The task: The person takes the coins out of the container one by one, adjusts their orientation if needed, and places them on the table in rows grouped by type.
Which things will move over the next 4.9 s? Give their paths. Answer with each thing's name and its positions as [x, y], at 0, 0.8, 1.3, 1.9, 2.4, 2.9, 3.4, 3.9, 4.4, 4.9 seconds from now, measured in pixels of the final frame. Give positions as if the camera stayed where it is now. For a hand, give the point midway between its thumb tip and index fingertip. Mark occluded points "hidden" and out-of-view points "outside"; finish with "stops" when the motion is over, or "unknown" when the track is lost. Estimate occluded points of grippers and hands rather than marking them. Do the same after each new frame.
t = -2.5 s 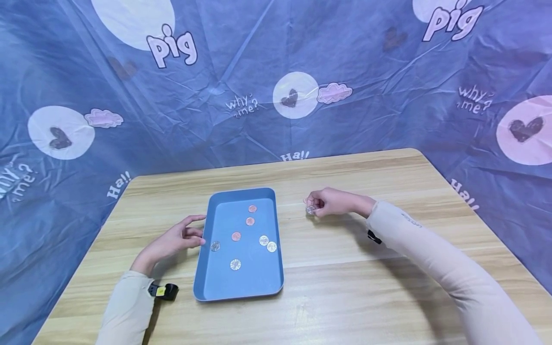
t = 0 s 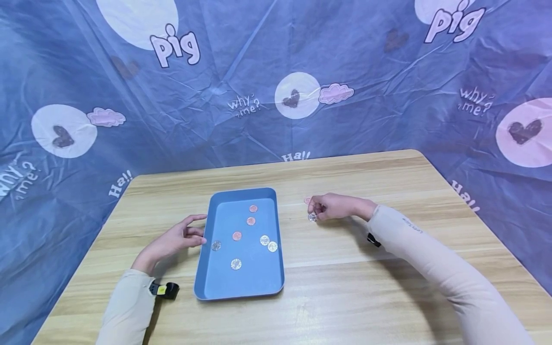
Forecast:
right hand: [321, 218] [297, 221] [272, 236] [239, 252] [230, 261] [235, 266] [239, 267] stops

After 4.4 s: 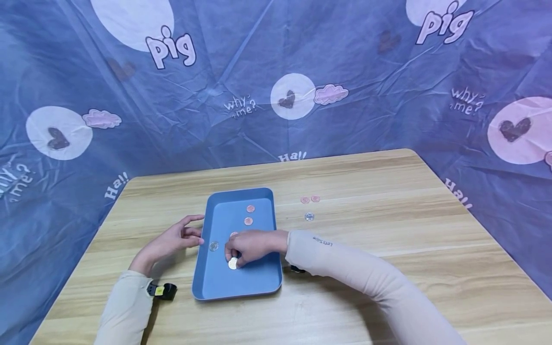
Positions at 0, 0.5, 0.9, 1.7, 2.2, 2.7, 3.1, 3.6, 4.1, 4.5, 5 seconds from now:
silver coin: [233, 264] [233, 263] [233, 263] [234, 261] [237, 248] [261, 226] [273, 217] [291, 209] [309, 209] [314, 209] [319, 211]
right hand: [237, 268] [237, 267] [237, 267] [238, 264] [243, 251] [267, 229] [280, 218] [299, 211] [315, 210] [321, 212] [325, 214]

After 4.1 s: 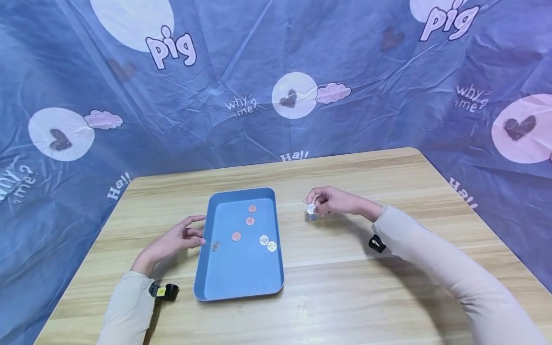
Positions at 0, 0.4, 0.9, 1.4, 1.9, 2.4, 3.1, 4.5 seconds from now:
silver coin: [311, 209] [316, 209] [321, 211] [322, 215] stops
right hand: [317, 211] [323, 212] [327, 214] stops

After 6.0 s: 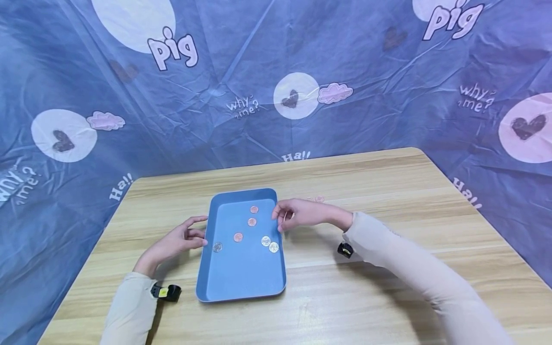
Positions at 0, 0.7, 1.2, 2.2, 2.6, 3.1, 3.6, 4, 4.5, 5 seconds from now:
right hand: [282, 227] [266, 235] [267, 240] [268, 243] [267, 244] [267, 245] [270, 246] [270, 246] [270, 243] [267, 240]

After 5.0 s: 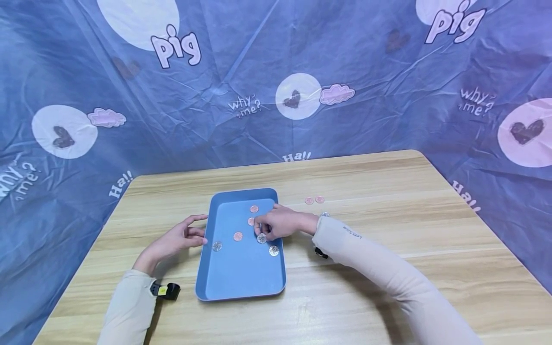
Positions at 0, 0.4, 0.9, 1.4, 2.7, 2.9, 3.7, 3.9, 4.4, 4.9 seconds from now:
silver coin: [261, 239] [260, 235] [261, 221] [280, 208] [318, 199] [322, 201] [334, 210] [335, 213] stops
right hand: [268, 240] [266, 238] [268, 223] [287, 211] [325, 201] [330, 203] [342, 213] stops

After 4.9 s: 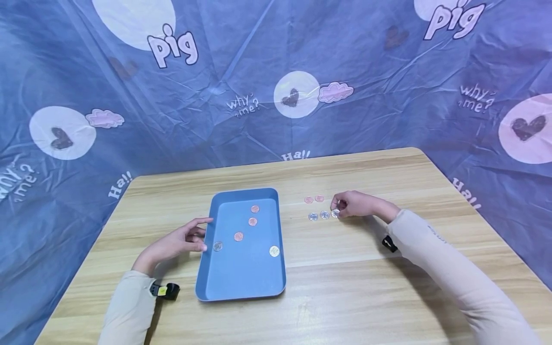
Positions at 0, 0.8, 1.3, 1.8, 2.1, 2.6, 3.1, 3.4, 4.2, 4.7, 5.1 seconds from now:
right hand: [344, 216] [343, 215] [343, 210] [331, 203] [320, 201] [301, 209] [284, 222] [272, 234] [266, 249] [271, 254] [274, 254]

